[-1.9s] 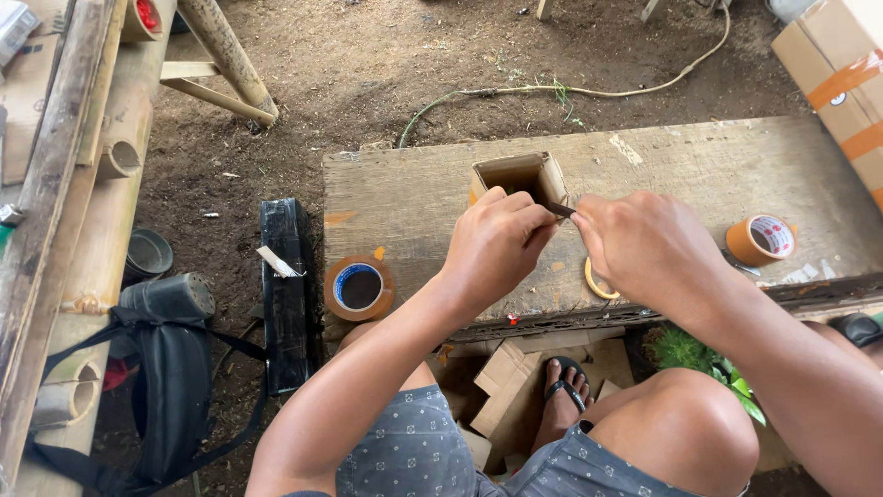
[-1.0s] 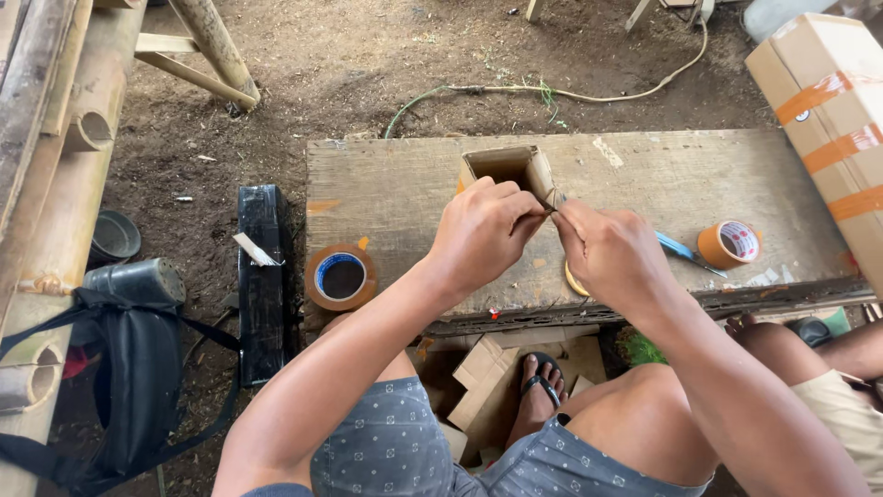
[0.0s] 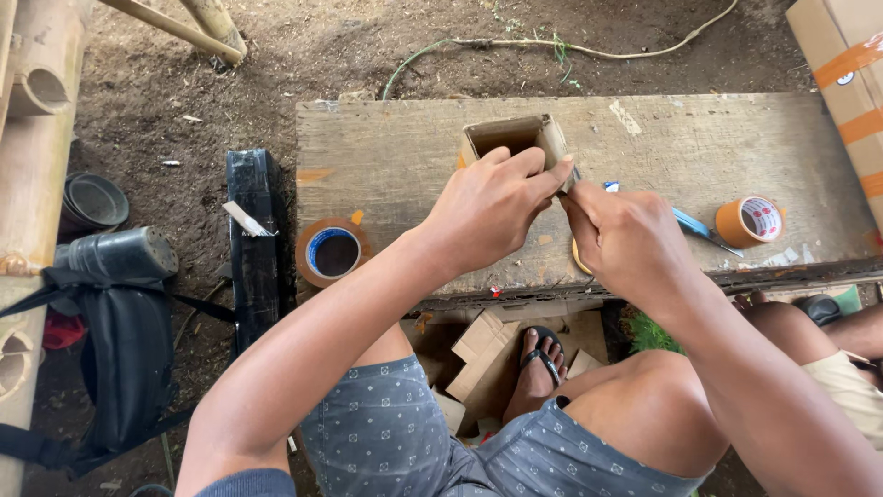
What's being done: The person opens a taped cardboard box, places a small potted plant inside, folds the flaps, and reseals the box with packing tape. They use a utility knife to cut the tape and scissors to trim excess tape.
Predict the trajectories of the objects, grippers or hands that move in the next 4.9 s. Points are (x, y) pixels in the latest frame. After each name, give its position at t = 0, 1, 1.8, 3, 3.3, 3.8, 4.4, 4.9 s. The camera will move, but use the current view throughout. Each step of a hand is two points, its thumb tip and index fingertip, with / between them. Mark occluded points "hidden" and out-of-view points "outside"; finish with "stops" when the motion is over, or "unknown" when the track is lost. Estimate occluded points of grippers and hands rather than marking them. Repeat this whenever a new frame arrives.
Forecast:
tall taped cardboard box: (513, 149) (521, 146) (518, 142) (469, 153) (501, 171) (511, 173) (515, 174) (523, 174)
dark utility knife blade: (560, 195) hidden hidden (620, 161) (596, 171) (557, 194) (560, 205) (568, 205)
left hand: (541, 204)/(565, 164) (543, 194)/(579, 161) (537, 183)/(584, 144) (489, 153)/(480, 136) (533, 170)/(530, 160) (529, 211)/(512, 201) (534, 218)/(516, 221) (543, 222)/(525, 223)
right hand: (568, 204)/(573, 208) (570, 203)/(564, 196) (566, 190)/(555, 174) (628, 170)/(626, 169) (607, 191)/(603, 190) (568, 209)/(582, 218) (576, 223)/(591, 232) (583, 214)/(607, 226)

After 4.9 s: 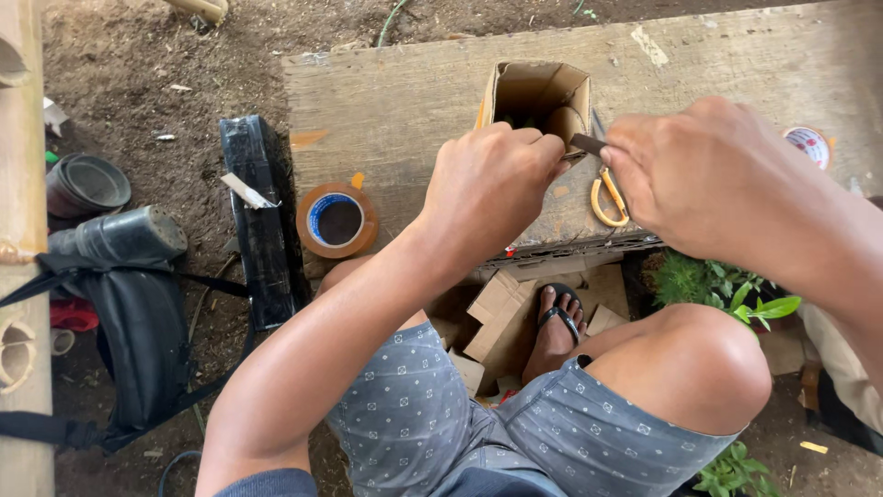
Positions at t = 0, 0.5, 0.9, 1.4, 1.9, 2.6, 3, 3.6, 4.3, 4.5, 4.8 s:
tall taped cardboard box: (535, 113) (540, 99) (540, 102) (538, 94) (540, 88) (538, 91) (536, 92) (531, 82) (531, 109) stops
dark utility knife blade: (589, 145) (589, 127) (593, 138) (589, 131) (582, 134) (580, 134) (578, 141) (581, 130) (582, 141) (583, 147) (573, 146)
left hand: (560, 168)/(539, 170) (566, 149)/(549, 150) (564, 150)/(552, 151) (564, 138)/(543, 141) (566, 135)/(549, 135) (564, 147)/(553, 142) (564, 147)/(545, 138) (557, 131)/(542, 120) (543, 139)/(578, 105) (551, 146)/(584, 111) (550, 145)/(585, 111)
right hand: (607, 154)/(635, 166) (600, 143)/(622, 154) (613, 154)/(621, 159) (603, 150)/(617, 160) (595, 146)/(607, 157) (587, 146)/(592, 151) (593, 155)/(599, 156) (590, 142)/(590, 143) (595, 158)/(606, 168) (593, 160)/(601, 166) (581, 154)/(586, 156)

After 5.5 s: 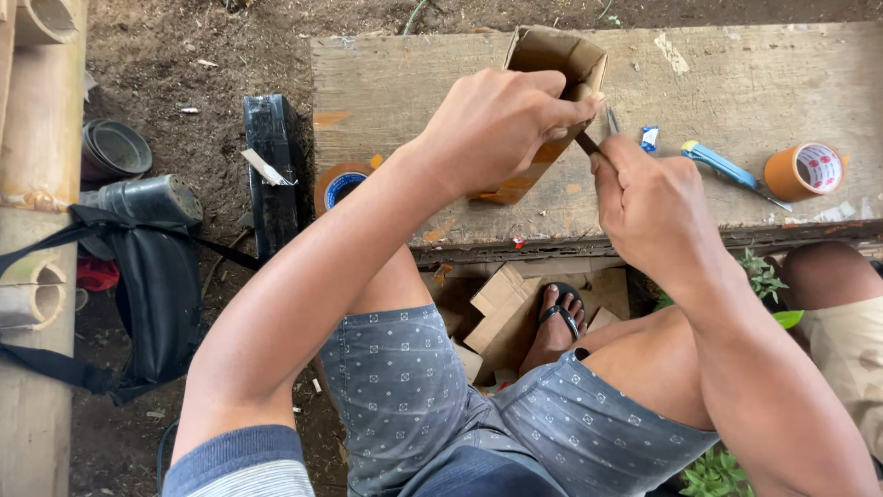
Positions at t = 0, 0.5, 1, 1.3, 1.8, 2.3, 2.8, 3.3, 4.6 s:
tall taped cardboard box: (545, 113) (552, 114) (541, 120) (542, 123) (545, 96) (555, 77) (566, 76) (571, 77) (553, 100)
dark utility knife blade: (586, 144) (581, 145) (579, 127) (592, 120) (645, 99) (620, 101) (617, 111) (608, 112) (599, 103)
left hand: (554, 125)/(595, 109) (560, 136)/(596, 112) (508, 136)/(545, 94) (513, 152)/(506, 133) (552, 105)/(558, 89) (572, 115)/(590, 70) (577, 134)/(619, 77) (591, 133)/(613, 94) (569, 109)/(623, 64)
right hand: (599, 163)/(607, 175) (588, 153)/(588, 150) (585, 140)/(590, 136) (608, 128)/(602, 129) (654, 118)/(654, 122) (627, 115)/(640, 128) (638, 125)/(648, 142) (629, 123)/(630, 134) (616, 124)/(614, 128)

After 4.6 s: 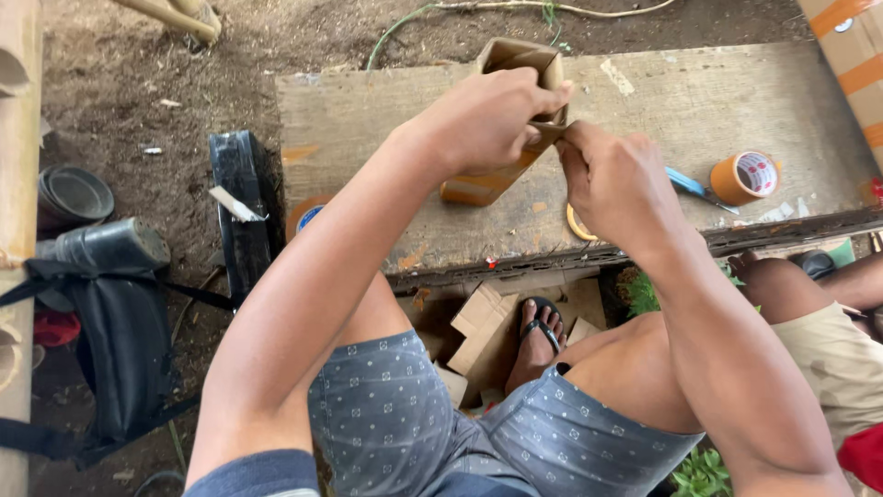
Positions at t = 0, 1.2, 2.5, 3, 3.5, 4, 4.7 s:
tall taped cardboard box: (510, 127) (507, 125) (490, 134) (487, 141) (484, 189) (475, 204) (472, 201)
dark utility knife blade: (550, 130) (548, 141) (534, 216) stops
left hand: (526, 135)/(570, 93) (524, 138)/(561, 90) (480, 209)/(501, 160) (498, 112)/(438, 70) (435, 163)/(420, 152) (436, 181)/(412, 196) (439, 159)/(412, 187)
right hand: (568, 148)/(567, 151) (555, 152)/(553, 149) (569, 86)/(553, 100) (513, 97)/(535, 96) (518, 160)/(527, 169) (502, 168)/(504, 178) (508, 152)/(522, 178)

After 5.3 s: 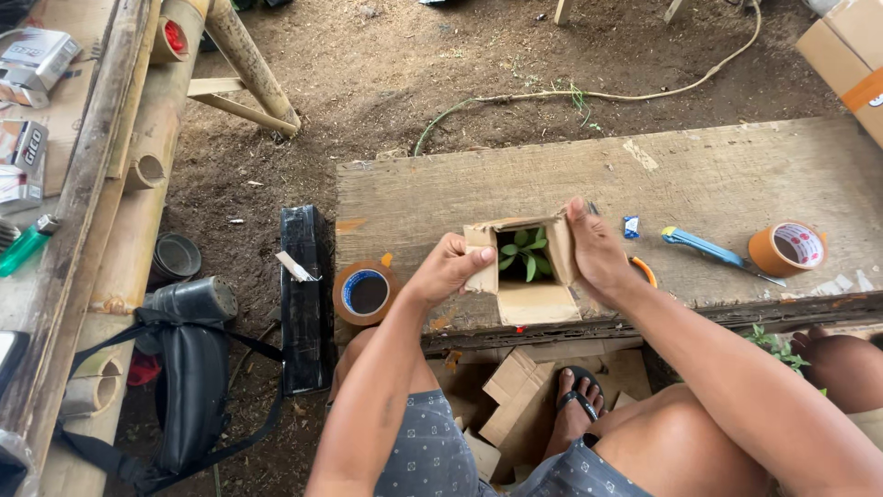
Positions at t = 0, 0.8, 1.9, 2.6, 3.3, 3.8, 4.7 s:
tall taped cardboard box: (524, 266) (565, 229) (562, 266) (513, 187) (507, 214) (501, 217) (534, 213)
left hand: (496, 250)/(488, 275) (528, 197)/(544, 186) (504, 246)/(523, 228) (439, 209)/(487, 188) (494, 218)/(467, 188) (486, 203)/(485, 204) (512, 184)/(514, 174)
right hand: (575, 201)/(566, 243) (561, 181)/(538, 199) (485, 204)/(538, 227) (639, 177)/(643, 138) (511, 239)/(505, 239) (506, 233)/(488, 224) (625, 204)/(566, 191)

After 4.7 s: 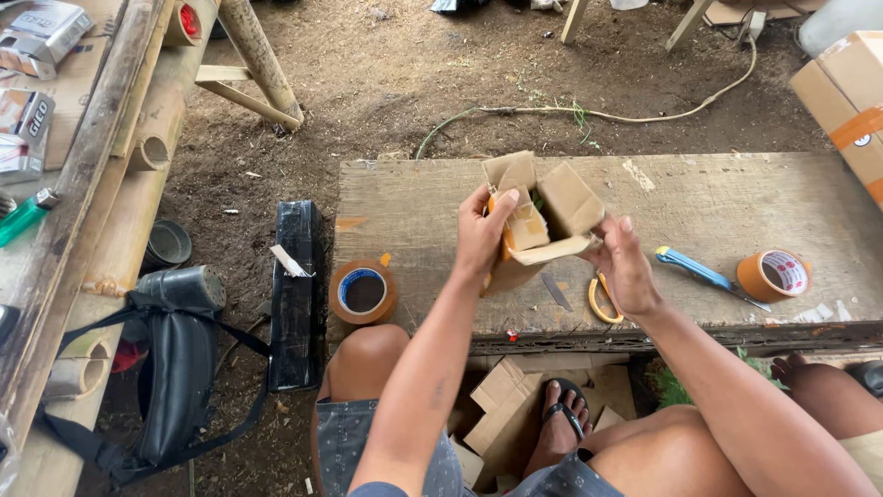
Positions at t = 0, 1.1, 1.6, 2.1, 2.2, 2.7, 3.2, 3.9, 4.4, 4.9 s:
tall taped cardboard box: (535, 224) (533, 242) (517, 243) (522, 245) (517, 243) (506, 237) (531, 244) (544, 236) (543, 232) (537, 246)
left hand: (516, 195)/(518, 185) (523, 207)/(525, 206) (515, 217)/(498, 193) (525, 223)/(507, 197) (522, 212)/(510, 184) (519, 202)/(520, 178) (479, 187)/(524, 188) (441, 200)/(480, 176) (541, 242)/(519, 211) (538, 257)/(513, 182)
right hand: (625, 221)/(567, 205) (546, 236)/(570, 182) (583, 204)/(548, 187) (528, 213)/(517, 202) (551, 201)/(527, 190) (535, 264)/(547, 180) (559, 228)/(541, 193) (591, 217)/(566, 203) (565, 236)/(554, 199) (554, 225)/(545, 193)

